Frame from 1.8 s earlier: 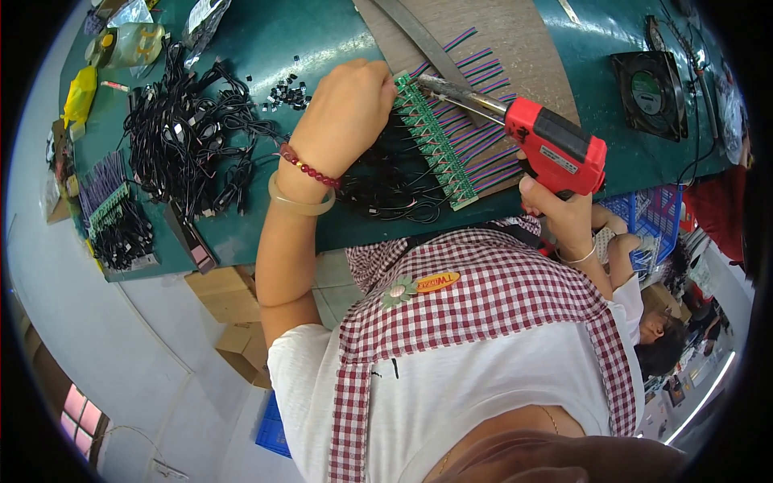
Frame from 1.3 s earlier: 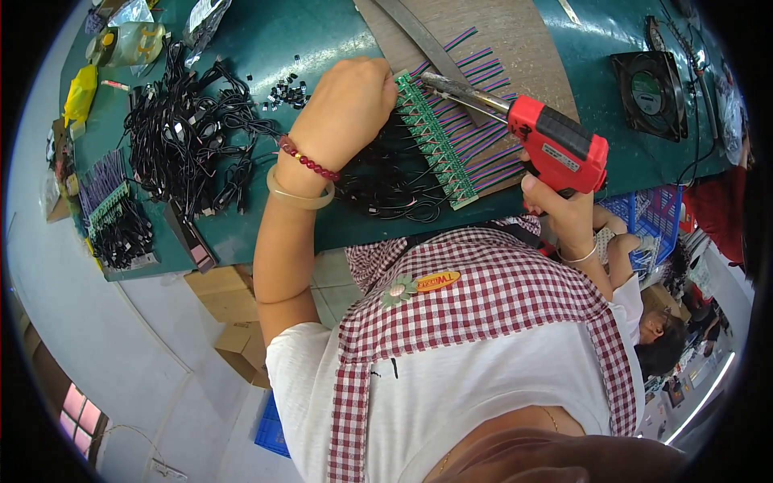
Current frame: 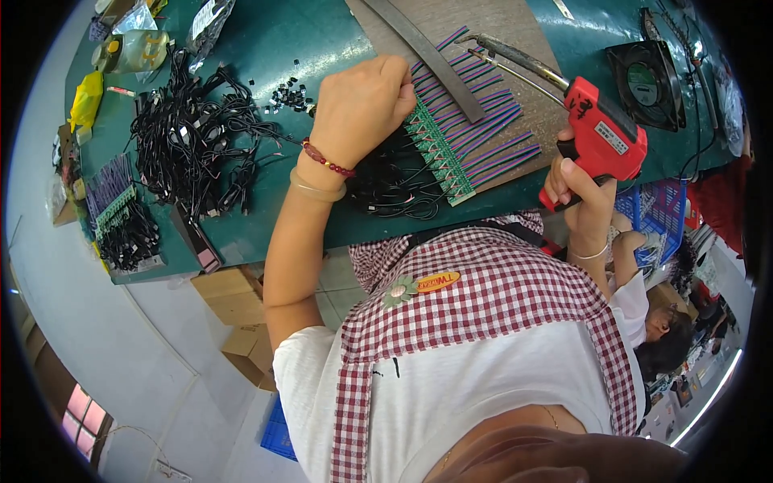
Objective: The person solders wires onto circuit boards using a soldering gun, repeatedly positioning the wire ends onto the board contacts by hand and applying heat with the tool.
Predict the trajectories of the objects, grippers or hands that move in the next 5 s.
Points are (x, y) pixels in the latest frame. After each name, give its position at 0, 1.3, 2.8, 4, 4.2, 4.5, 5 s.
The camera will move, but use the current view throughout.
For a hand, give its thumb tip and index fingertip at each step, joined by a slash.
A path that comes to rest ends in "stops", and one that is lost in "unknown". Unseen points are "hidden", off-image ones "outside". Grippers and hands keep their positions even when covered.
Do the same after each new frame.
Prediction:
red soldering gun: (588, 121) (590, 123) (554, 140) (593, 125) (592, 122) (593, 126) (546, 147)
left hand: (408, 84)/(397, 80) (402, 88)/(396, 87) (397, 90)/(390, 90) (405, 85)/(401, 82) (405, 85)/(398, 82) (399, 91)/(387, 88) (390, 89)/(378, 90)
right hand: (565, 161)/(561, 132) (567, 162)/(564, 131) (527, 181)/(529, 163) (564, 162)/(564, 136) (566, 157)/(565, 133) (563, 164)/(563, 138) (521, 191)/(520, 164)

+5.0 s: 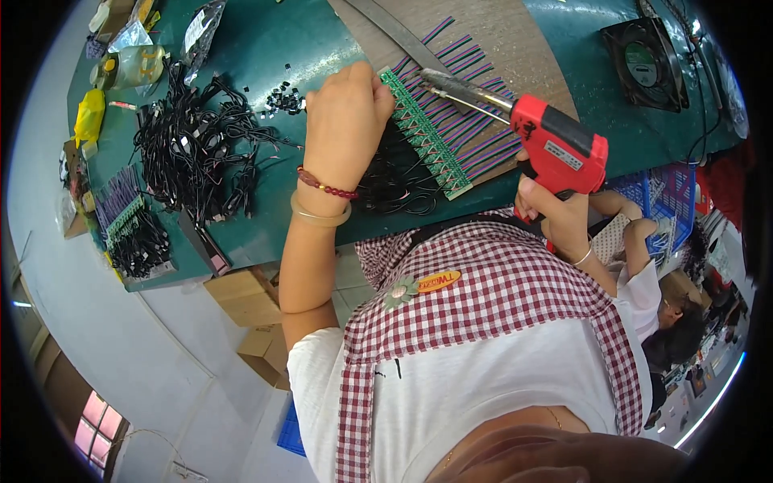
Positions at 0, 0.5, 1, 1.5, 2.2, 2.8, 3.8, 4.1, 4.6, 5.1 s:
red soldering gun: (543, 135) (525, 137) (523, 138) (525, 137) (549, 125) (596, 103) (550, 96) (548, 97) (490, 46) (492, 47)
black cable with inline switch: hidden hidden hidden hidden hidden (234, 154) (268, 147) (266, 145) (269, 137) (265, 143)
left hand: (381, 88)/(369, 89) (382, 88)/(372, 87) (381, 87)/(372, 88) (381, 86)/(371, 87) (381, 85)/(371, 86) (280, 121)/(278, 107) (378, 85)/(370, 85) (368, 83)/(365, 79) (417, 113)/(404, 110) (413, 127)/(407, 126)
right hand: (520, 182)/(518, 155) (509, 181)/(512, 174) (507, 183)/(511, 167) (508, 181)/(509, 158) (522, 170)/(522, 142) (570, 145)/(567, 111) (532, 149)/(528, 117) (530, 146)/(526, 117) (444, 120)/(444, 97) (456, 125)/(455, 95)

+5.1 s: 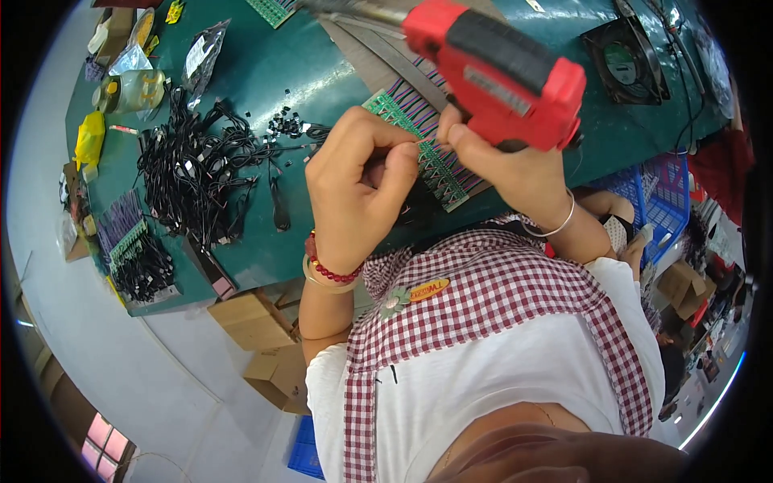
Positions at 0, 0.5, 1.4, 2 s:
red soldering gun: (476, 65) (481, 53) (541, 63) (507, 116)
left hand: (409, 145)/(403, 144) (414, 149)/(406, 149) (361, 109)/(357, 105) (370, 108)/(364, 105)
right hand: (448, 141)/(445, 113) (449, 128)/(449, 110) (520, 112)/(513, 82) (502, 161)/(503, 152)

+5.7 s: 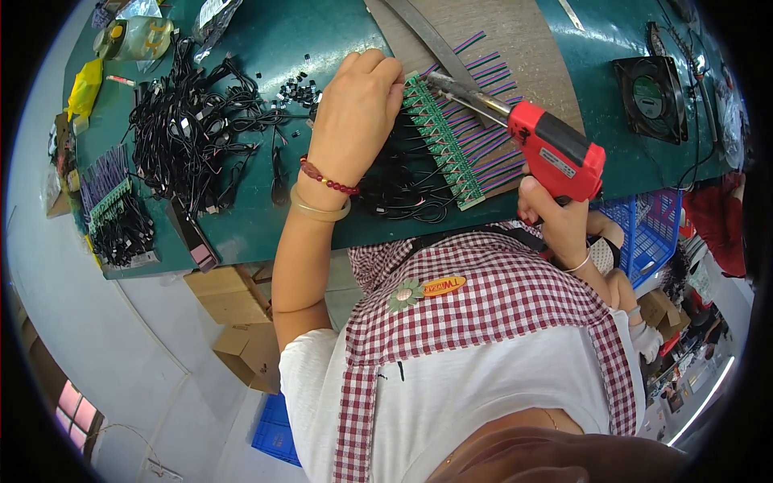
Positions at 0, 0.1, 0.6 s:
red soldering gun: (541, 142) (565, 145) (637, 149)
right hand: (522, 181)/(522, 166) (539, 182)/(540, 158) (622, 184)/(613, 152)

